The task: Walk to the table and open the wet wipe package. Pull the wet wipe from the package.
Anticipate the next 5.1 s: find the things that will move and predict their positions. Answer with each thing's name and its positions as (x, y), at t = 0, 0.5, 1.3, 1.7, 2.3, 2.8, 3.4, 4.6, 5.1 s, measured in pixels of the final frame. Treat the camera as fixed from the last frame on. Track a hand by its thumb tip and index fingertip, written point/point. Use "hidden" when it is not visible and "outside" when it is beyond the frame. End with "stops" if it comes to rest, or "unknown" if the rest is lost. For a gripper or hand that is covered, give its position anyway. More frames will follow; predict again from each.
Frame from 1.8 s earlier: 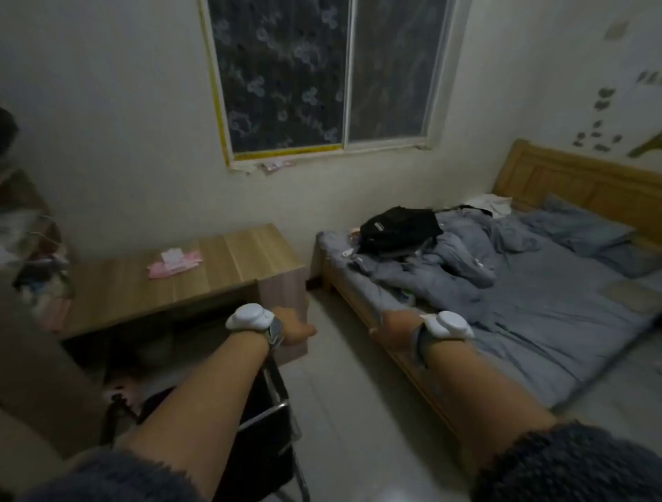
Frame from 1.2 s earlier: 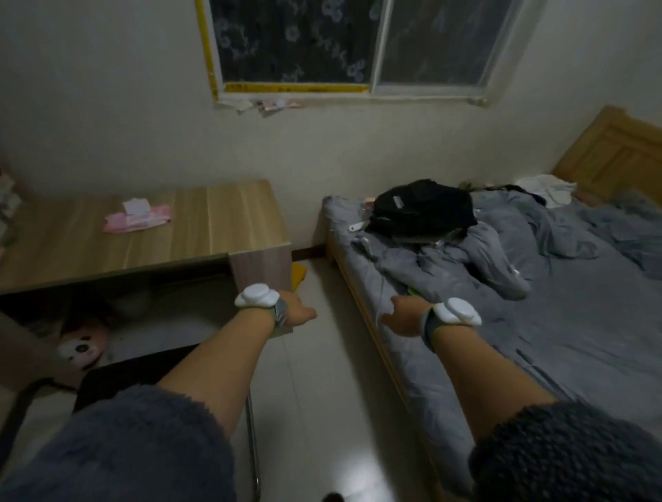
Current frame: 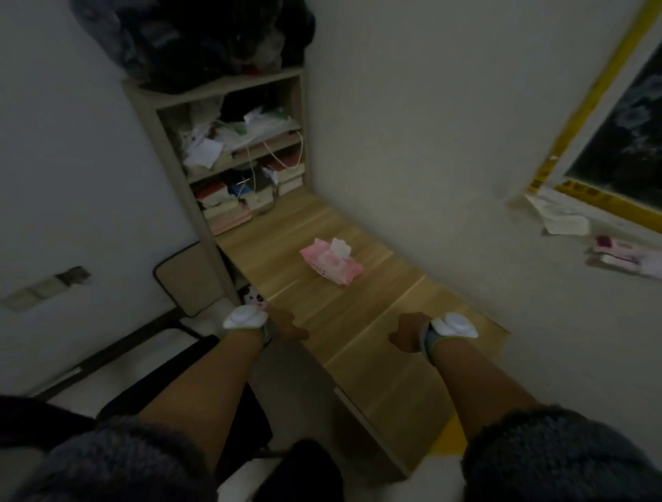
left hand: (305, 331)/(288, 317) (315, 261)/(312, 257) (326, 261)/(326, 262) (325, 261)/(326, 266) (333, 262)/(331, 265) (330, 262)/(333, 267) (331, 263)/(333, 268) (331, 262)/(336, 267) (335, 263)/(339, 269)
right hand: (398, 326)/(409, 327) (349, 264)/(356, 267) (332, 254)/(336, 263) (335, 263)/(341, 266) (338, 261)/(344, 262) (340, 262)/(345, 259) (341, 260)/(344, 262) (339, 260)/(340, 266) (346, 261)/(346, 265)

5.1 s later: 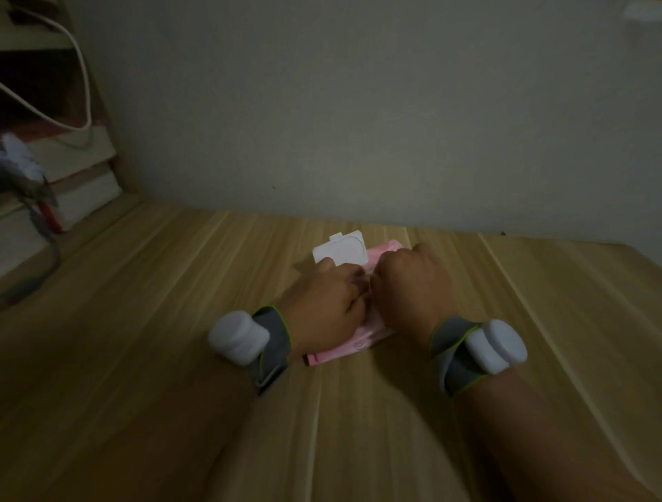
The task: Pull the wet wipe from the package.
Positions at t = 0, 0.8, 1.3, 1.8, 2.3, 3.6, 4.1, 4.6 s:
left hand: (366, 292)/(367, 305) (365, 304)/(343, 304) (357, 307)/(342, 301) (354, 308)/(339, 304) (354, 310)/(335, 307) (349, 308)/(349, 291) (348, 311)/(347, 294) (349, 316)/(345, 296)
right hand: (379, 274)/(384, 285) (369, 281)/(371, 288) (360, 281)/(362, 291) (356, 281)/(359, 292) (350, 282)/(356, 300) (342, 288)/(341, 302) (339, 288)/(340, 303) (334, 289)/(337, 301)

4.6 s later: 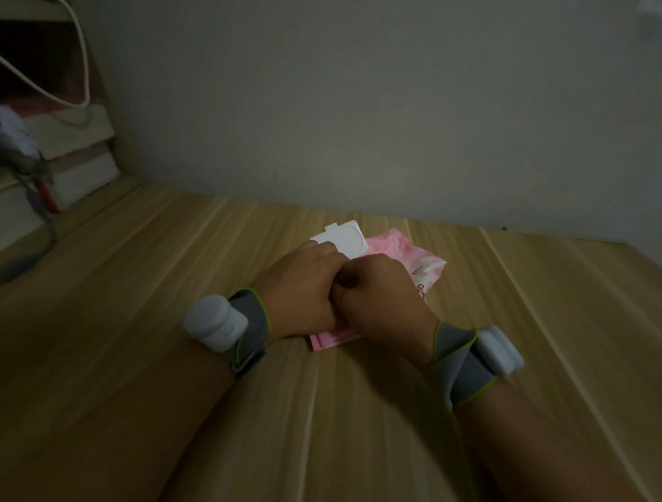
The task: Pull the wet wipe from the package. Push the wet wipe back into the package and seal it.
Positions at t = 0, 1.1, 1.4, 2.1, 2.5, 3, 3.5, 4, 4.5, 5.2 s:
pink wet wipe package: (362, 288) (362, 287) (361, 288) (362, 287) (353, 290) (351, 290) (343, 289) (352, 290) stops
left hand: (348, 304)/(345, 284) (344, 302)/(337, 287) (337, 304)/(337, 289) (367, 302)/(355, 283) (343, 293)/(340, 279) (321, 269)/(324, 260) (314, 261)/(324, 267) (318, 277)/(335, 277) (316, 270)/(338, 274) (316, 271)/(337, 274)
right hand: (334, 276)/(337, 288) (331, 278)/(331, 289) (331, 281)/(335, 298) (397, 268)/(382, 257) (368, 289)/(367, 286) (367, 273)/(364, 263) (344, 250)/(353, 267) (373, 264)/(373, 278) (372, 276)/(376, 284) (345, 278)/(337, 273)

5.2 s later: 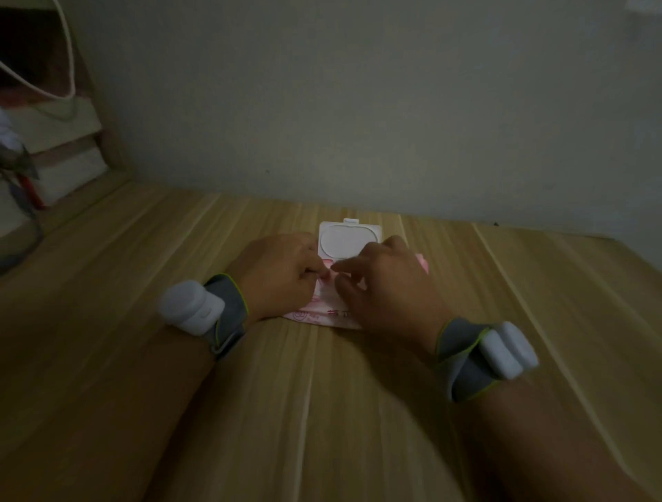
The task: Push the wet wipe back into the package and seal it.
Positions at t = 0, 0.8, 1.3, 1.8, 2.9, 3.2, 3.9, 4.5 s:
right hand: (339, 274)/(331, 268) (358, 268)/(360, 284) (373, 241)/(366, 254) (341, 271)/(347, 291) (351, 256)/(344, 269) (365, 257)/(367, 272) (370, 257)/(375, 275) (374, 255)/(369, 278)

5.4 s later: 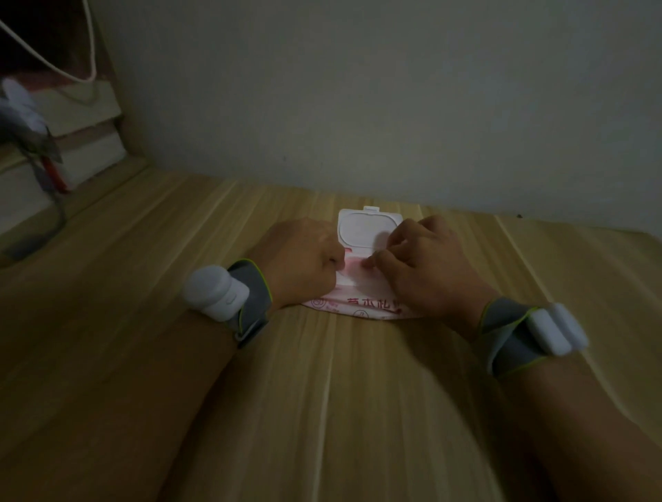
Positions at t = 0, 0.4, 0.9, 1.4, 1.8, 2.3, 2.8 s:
left hand: (327, 258)/(346, 263) (329, 259)/(345, 264) (329, 259)/(346, 263) (333, 250)/(346, 253) (345, 228)/(345, 232) (355, 270)/(364, 258) (357, 263)/(353, 273)
right hand: (373, 247)/(368, 260) (393, 237)/(390, 258) (381, 250)/(379, 264) (410, 214)/(398, 220) (374, 251)/(376, 264) (367, 274)/(360, 259) (373, 267)/(365, 273)

